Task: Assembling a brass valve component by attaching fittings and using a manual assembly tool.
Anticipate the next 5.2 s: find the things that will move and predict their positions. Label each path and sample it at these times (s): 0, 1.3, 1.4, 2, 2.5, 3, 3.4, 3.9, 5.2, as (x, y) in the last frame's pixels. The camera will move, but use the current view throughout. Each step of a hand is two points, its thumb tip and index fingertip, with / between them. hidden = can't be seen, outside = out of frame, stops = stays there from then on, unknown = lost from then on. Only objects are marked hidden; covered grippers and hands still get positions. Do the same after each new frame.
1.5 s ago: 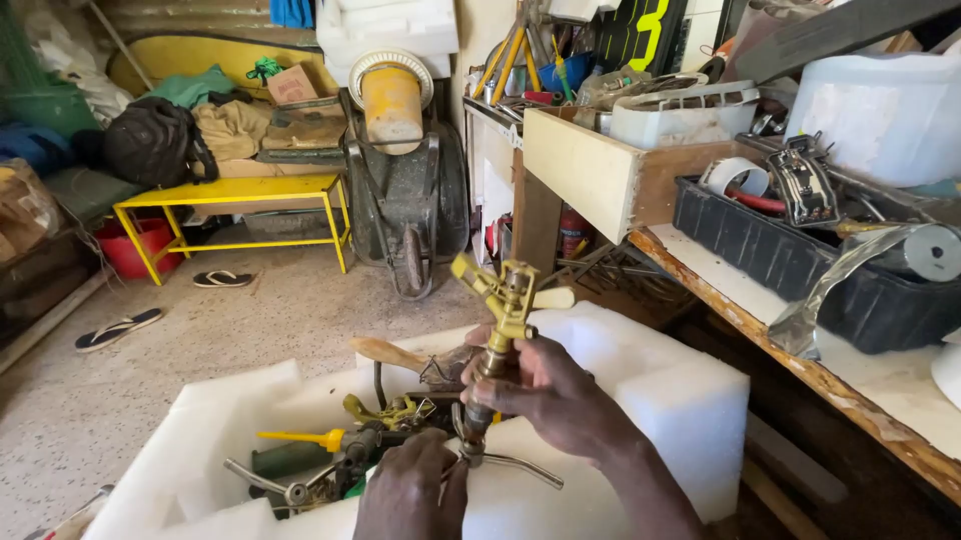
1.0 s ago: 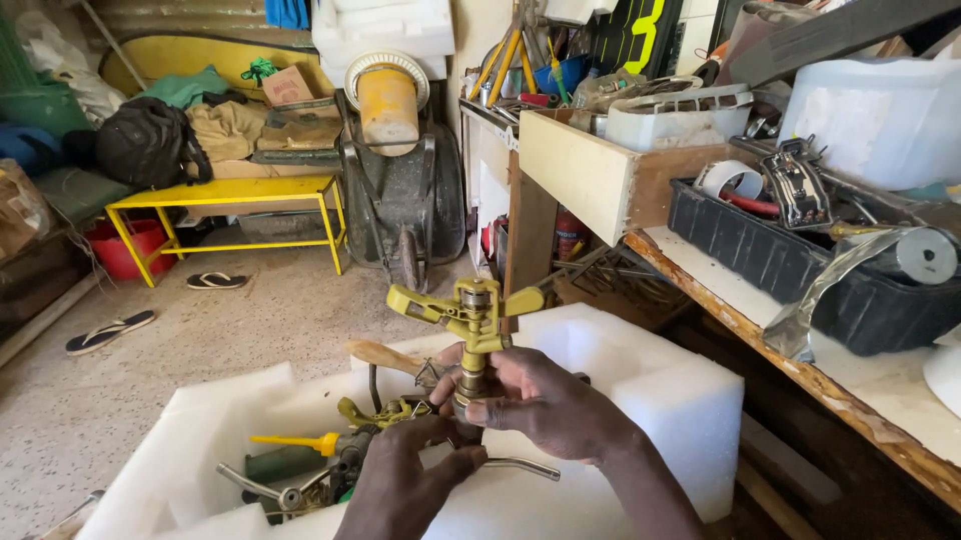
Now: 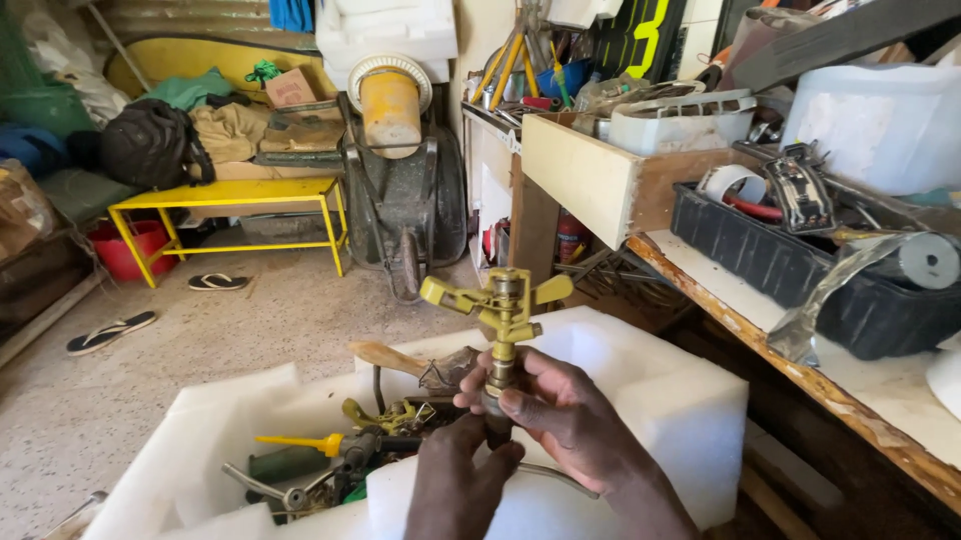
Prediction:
brass impact sprinkler on a metal base: (505, 348) (503, 363) stops
right hand: (501, 399)/(474, 367) (502, 410)/(478, 383) (498, 414)/(474, 392) (516, 406)/(477, 384) (549, 351)/(540, 331) (547, 341)/(532, 332) (540, 345)/(523, 329) (532, 339)/(511, 334) (551, 305)/(524, 310)

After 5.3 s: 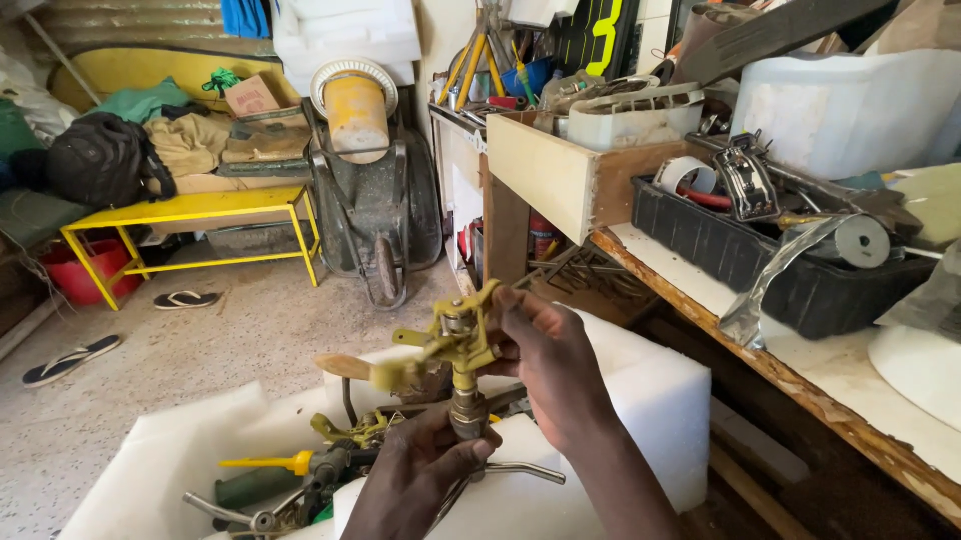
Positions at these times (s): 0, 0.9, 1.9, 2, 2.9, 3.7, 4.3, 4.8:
brass impact sprinkler on a metal base: (466, 378) (464, 381) (461, 379) (460, 377) (465, 371) (460, 368) (475, 353) (477, 352)
left hand: (494, 444)/(478, 446) (492, 450)/(502, 427) (490, 447)/(492, 435) (491, 443)/(493, 431) (493, 439)/(484, 440) (480, 442)/(491, 439) (402, 358)/(392, 331) (424, 353)/(423, 333)
right hand: (498, 297)/(480, 316) (478, 299)/(470, 316) (491, 314)/(480, 321) (495, 318)/(470, 317) (487, 340)/(484, 342) (451, 392)/(439, 390) (467, 383)/(452, 390) (454, 397)/(455, 392)

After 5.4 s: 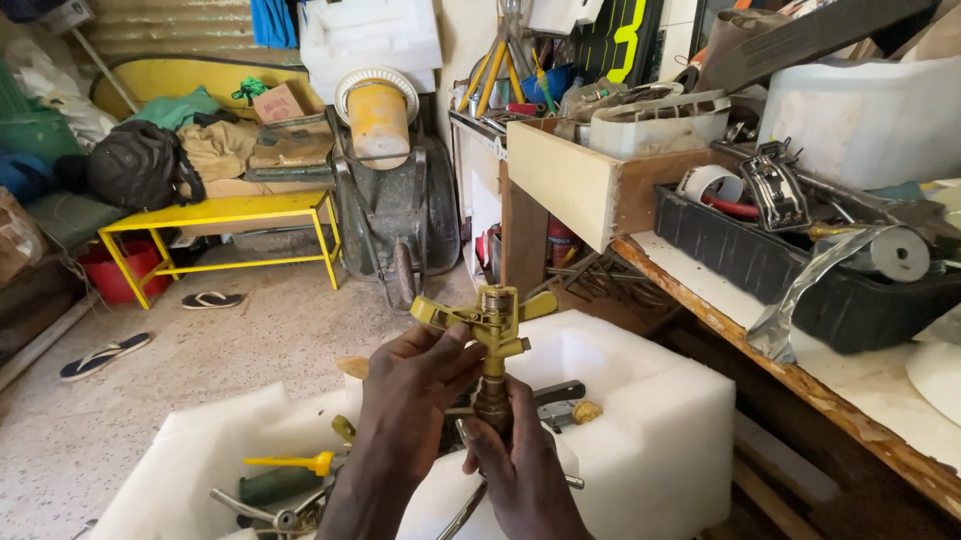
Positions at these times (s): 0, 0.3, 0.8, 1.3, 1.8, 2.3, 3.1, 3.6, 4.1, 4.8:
left hand: (463, 329)/(464, 341) (486, 357)/(472, 335) (473, 330)/(503, 322) (488, 372)/(497, 359) (493, 345)/(486, 339) (478, 349)/(473, 349) (471, 334)/(485, 340) (462, 371)/(452, 341) (459, 365)/(458, 348) (453, 341)/(461, 359)
right hand: (470, 416)/(482, 383) (469, 423)/(482, 380) (466, 425)/(469, 387) (477, 413)/(480, 369) (468, 417)/(467, 392) (460, 420)/(459, 399) (480, 422)/(462, 384) (477, 420)/(466, 376) (479, 420)/(469, 374) (467, 422)/(472, 382)

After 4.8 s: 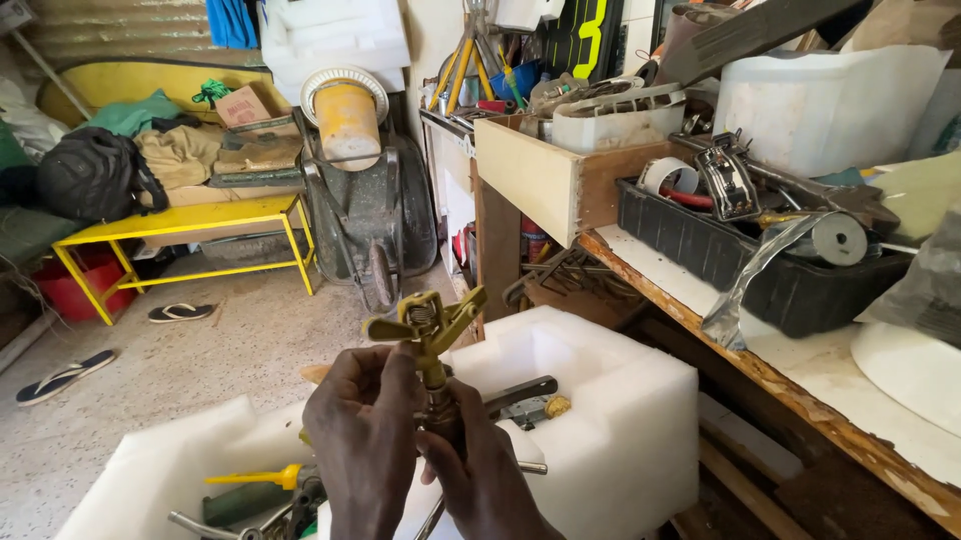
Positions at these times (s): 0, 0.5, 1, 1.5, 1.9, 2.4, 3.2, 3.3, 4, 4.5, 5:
grey plastic sprinkler head with yellow loop: (287, 477) (287, 477) (287, 477) (287, 477) (287, 477) (287, 477) (287, 477) (287, 474) (287, 455) (270, 397) (279, 461)
left hand: (403, 347)/(414, 365) (402, 354)/(413, 367) (402, 356)/(417, 358) (402, 363)/(411, 357) (409, 373)/(414, 351) (413, 372)/(411, 357) (325, 413)/(333, 428) (322, 439)/(320, 441) (281, 474)/(287, 475) (251, 379)/(277, 394) (297, 464)/(324, 466)

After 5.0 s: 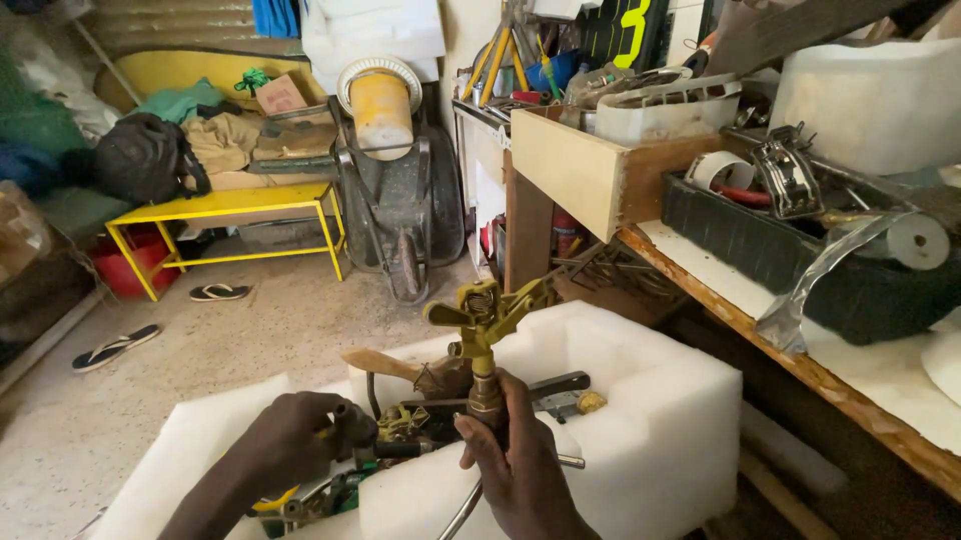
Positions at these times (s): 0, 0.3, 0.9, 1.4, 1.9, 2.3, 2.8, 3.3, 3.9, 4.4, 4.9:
grey plastic sprinkler head with yellow loop: (324, 435) (334, 430) (287, 474) stops
yellow-loop sprinkler on a black pipe: (402, 449) (402, 449) (408, 450) (423, 420) (361, 375) (391, 341) (361, 312) (246, 428) (349, 378) (385, 374) (379, 374)
left hand: (340, 439)/(365, 443) (361, 450)/(371, 442) (389, 458)/(388, 425) (378, 390)/(384, 395) (252, 269)/(272, 311) (233, 400)/(272, 410) (345, 487)/(380, 444) (378, 483)/(368, 455) (431, 433)/(410, 464) (453, 447)/(439, 454) (435, 415)/(432, 433)

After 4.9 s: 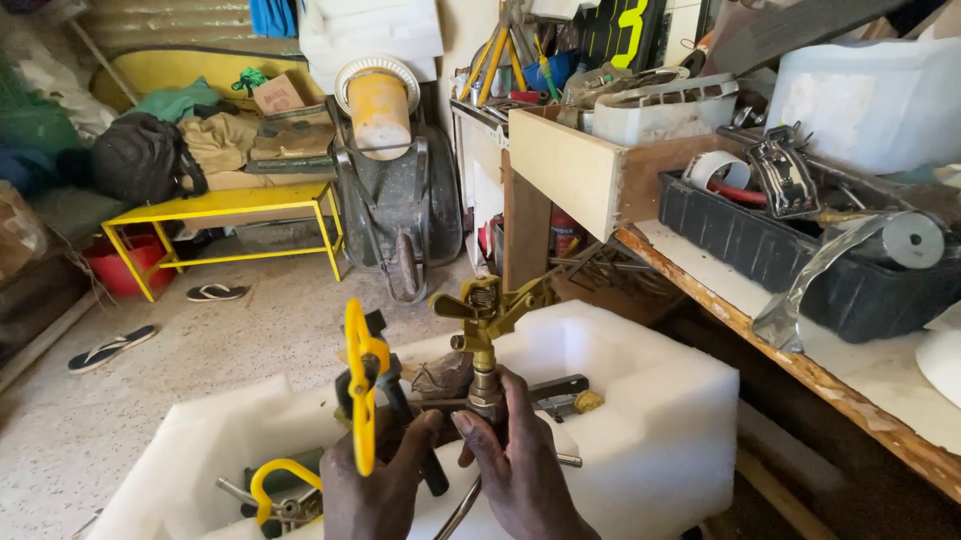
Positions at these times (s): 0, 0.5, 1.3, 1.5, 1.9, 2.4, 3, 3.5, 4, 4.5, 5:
brass impact sprinkler on a metal base: (483, 359) (487, 356) (491, 353) (490, 353) (496, 349) (511, 342) (493, 320) (488, 341) (487, 347) (510, 347) (502, 359)
yellow-loop sprinkler on a black pipe: (375, 375) (390, 359) (403, 373) (389, 377) (413, 398) (461, 454) (385, 367) (401, 358) (413, 351) (365, 357) (400, 369)
left hand: (432, 416)/(428, 434) (440, 424)/(455, 424) (461, 422)/(443, 420) (457, 428)/(450, 433) (436, 464)/(435, 450) (469, 519)/(444, 507) (391, 413)/(359, 444) (414, 406)/(389, 440) (437, 366)/(454, 399) (341, 379)/(413, 390) (378, 391)/(443, 384)
right hand: (464, 415)/(479, 372) (469, 412)/(482, 374) (474, 407)/(484, 369) (472, 406)/(487, 370) (474, 405)/(479, 375) (488, 383)/(481, 376) (470, 350)/(517, 304) (459, 369)/(469, 370) (461, 402)/(464, 386) (460, 392)/(479, 374) (456, 376)/(466, 385)

